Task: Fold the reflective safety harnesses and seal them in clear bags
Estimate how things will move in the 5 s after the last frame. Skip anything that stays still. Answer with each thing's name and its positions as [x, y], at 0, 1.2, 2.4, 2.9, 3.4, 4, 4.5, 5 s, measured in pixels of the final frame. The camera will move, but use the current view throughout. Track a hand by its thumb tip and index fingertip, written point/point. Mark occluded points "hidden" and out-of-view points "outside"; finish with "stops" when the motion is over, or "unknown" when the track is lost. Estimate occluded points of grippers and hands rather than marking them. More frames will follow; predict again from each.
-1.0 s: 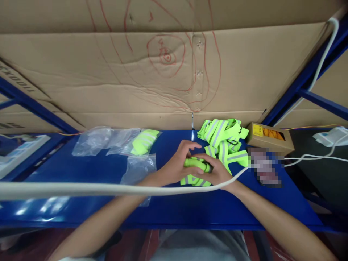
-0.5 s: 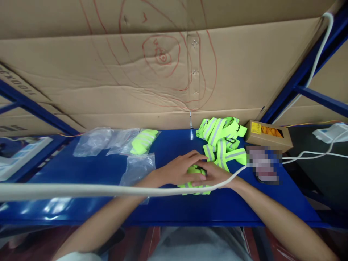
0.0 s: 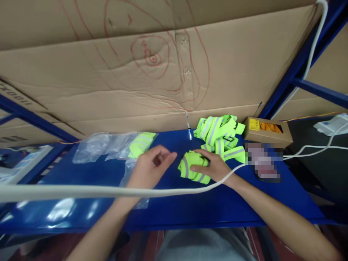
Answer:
folded neon reflective harness: [195, 167] [195, 176] [194, 173] [197, 173] [200, 178] [199, 176] [202, 182] [200, 181]
clear zip bag: [133, 185] [133, 185] [161, 182] [161, 184] [162, 185] [168, 190] [165, 198] [161, 192]
left hand: [179, 155]/[174, 161] [188, 168]/[188, 158] [176, 192]/[173, 169] [177, 194]/[176, 171] [176, 190]/[186, 184] [180, 194]/[185, 192] [194, 200]/[194, 185] [189, 194]/[178, 167]
right hand: [189, 170]/[190, 154] [189, 176]/[187, 162] [188, 168]/[190, 160] [190, 171]/[191, 160] [192, 176]/[194, 166] [192, 177]/[193, 164] [195, 181]/[196, 168] [190, 186]/[189, 174]

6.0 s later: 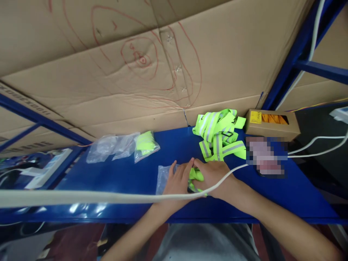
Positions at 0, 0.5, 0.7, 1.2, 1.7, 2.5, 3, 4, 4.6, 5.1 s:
folded neon reflective harness: [196, 180] [191, 164] [192, 165] [195, 171] [195, 174] [197, 172] [191, 173] [193, 176] [196, 183] [202, 192]
clear zip bag: [171, 181] [168, 183] [173, 187] [172, 199] [170, 200] [165, 206] [169, 197] [174, 202] [181, 196] [189, 205]
left hand: [205, 194]/[194, 160] [187, 174]/[187, 150] [190, 174]/[184, 156] [192, 183]/[193, 163] [194, 180]/[195, 164] [181, 176]/[184, 168] [186, 189]/[186, 159] [193, 184]/[189, 160] [206, 182]/[204, 152] [208, 187]/[206, 159]
right hand: [194, 179]/[194, 164] [192, 169]/[192, 152] [192, 170]/[195, 164] [193, 175]/[191, 165] [191, 170]/[195, 165] [189, 165]/[197, 163] [190, 174]/[191, 165] [194, 178]/[198, 171] [198, 156]/[199, 163] [193, 154]/[199, 160]

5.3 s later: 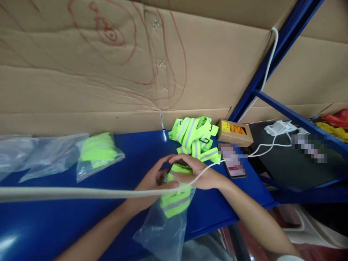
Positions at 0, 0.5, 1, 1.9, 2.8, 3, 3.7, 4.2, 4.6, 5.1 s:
folded neon reflective harness: [176, 191] [170, 200] [159, 211] [171, 189] [171, 182] [174, 184] [176, 198] stops
clear zip bag: [166, 217] [165, 209] [157, 209] [171, 188] [171, 181] [174, 182] [177, 198] stops
left hand: [181, 184]/[175, 158] [174, 175]/[166, 157] [170, 169]/[162, 159] [163, 166]/[160, 156] [158, 159]/[163, 161] [161, 160]/[164, 158] [171, 170]/[170, 172] [169, 167]/[170, 169] stops
right hand: [172, 176]/[170, 165] [165, 186]/[165, 181] [168, 195]/[168, 185] [178, 161]/[183, 162] [182, 156]/[185, 157] [183, 154]/[187, 157] [176, 166]/[179, 168] [181, 162]/[183, 164] [183, 164]/[188, 165] [180, 166]/[184, 166]

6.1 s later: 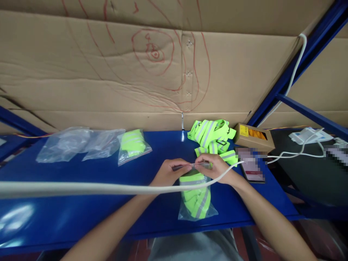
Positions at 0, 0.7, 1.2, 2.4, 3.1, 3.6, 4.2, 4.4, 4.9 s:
left hand: [192, 168]/[193, 169] [189, 163]/[189, 165] [190, 164]/[191, 167] [191, 167]/[191, 168] [178, 161]/[182, 159] [182, 165]/[182, 166] [186, 166]/[184, 170] [188, 165]/[186, 167] [189, 166]/[189, 168]
right hand: [195, 167]/[196, 168] [196, 163]/[198, 164] [196, 163]/[198, 166] [194, 167]/[194, 168] [204, 163]/[203, 163] [204, 162]/[204, 159] [200, 166]/[200, 165] [197, 166]/[196, 168] [195, 168]/[196, 167]

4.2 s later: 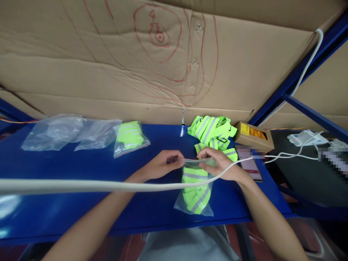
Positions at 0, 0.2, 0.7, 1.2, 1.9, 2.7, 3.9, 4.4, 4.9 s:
folded neon reflective harness: [196, 189] [197, 189] [197, 189] [198, 196] [198, 199] [199, 198] [188, 183] [178, 169] [127, 129]
clear zip bag: [195, 188] [196, 188] [196, 189] [197, 194] [197, 199] [197, 198] [187, 183] [179, 167] [128, 134]
left hand: [187, 162]/[184, 165] [188, 161]/[186, 163] [190, 162]/[189, 164] [191, 166]/[189, 169] [193, 169]/[192, 170] [192, 168]/[191, 170] [184, 159]/[183, 161] [168, 144]/[168, 147] [121, 142]/[123, 141]
right hand: [200, 163]/[200, 161] [197, 162]/[197, 164] [196, 165]/[196, 163] [197, 165]/[198, 169] [194, 169]/[196, 168] [198, 168]/[199, 172] [202, 162]/[200, 162] [203, 156]/[198, 150] [194, 167]/[189, 165]

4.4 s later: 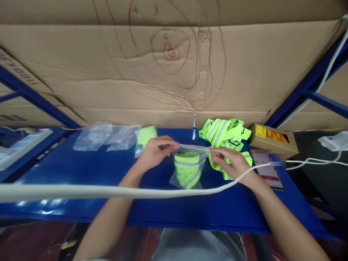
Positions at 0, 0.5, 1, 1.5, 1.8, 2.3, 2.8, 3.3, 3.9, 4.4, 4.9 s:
folded neon reflective harness: [188, 169] [145, 134] stops
clear zip bag: [188, 167] [146, 137] stops
clear zip bag: [96, 136] [96, 136] [96, 136] [95, 136] [135, 123] [145, 153] [136, 160] [125, 168] stops
loose neon reflective harness: [221, 133] [221, 133] [221, 133] [221, 133] [221, 133] [220, 136] [219, 124] [204, 145] [190, 162] [188, 156] [187, 155]
left hand: [179, 147]/[179, 149] [140, 144]/[142, 143] [120, 147]/[117, 139] [109, 136]/[107, 137] [139, 143]/[139, 139] [155, 162]/[154, 163] unknown
right hand: [213, 158]/[208, 153] [204, 169]/[200, 167] [201, 175]/[198, 176] [198, 178]/[195, 179] [203, 166]/[198, 163] [227, 138]/[210, 126] [222, 106]/[220, 96] [199, 107]/[201, 88] [209, 177]/[203, 166] [211, 179]/[203, 169] [209, 186]/[198, 167]

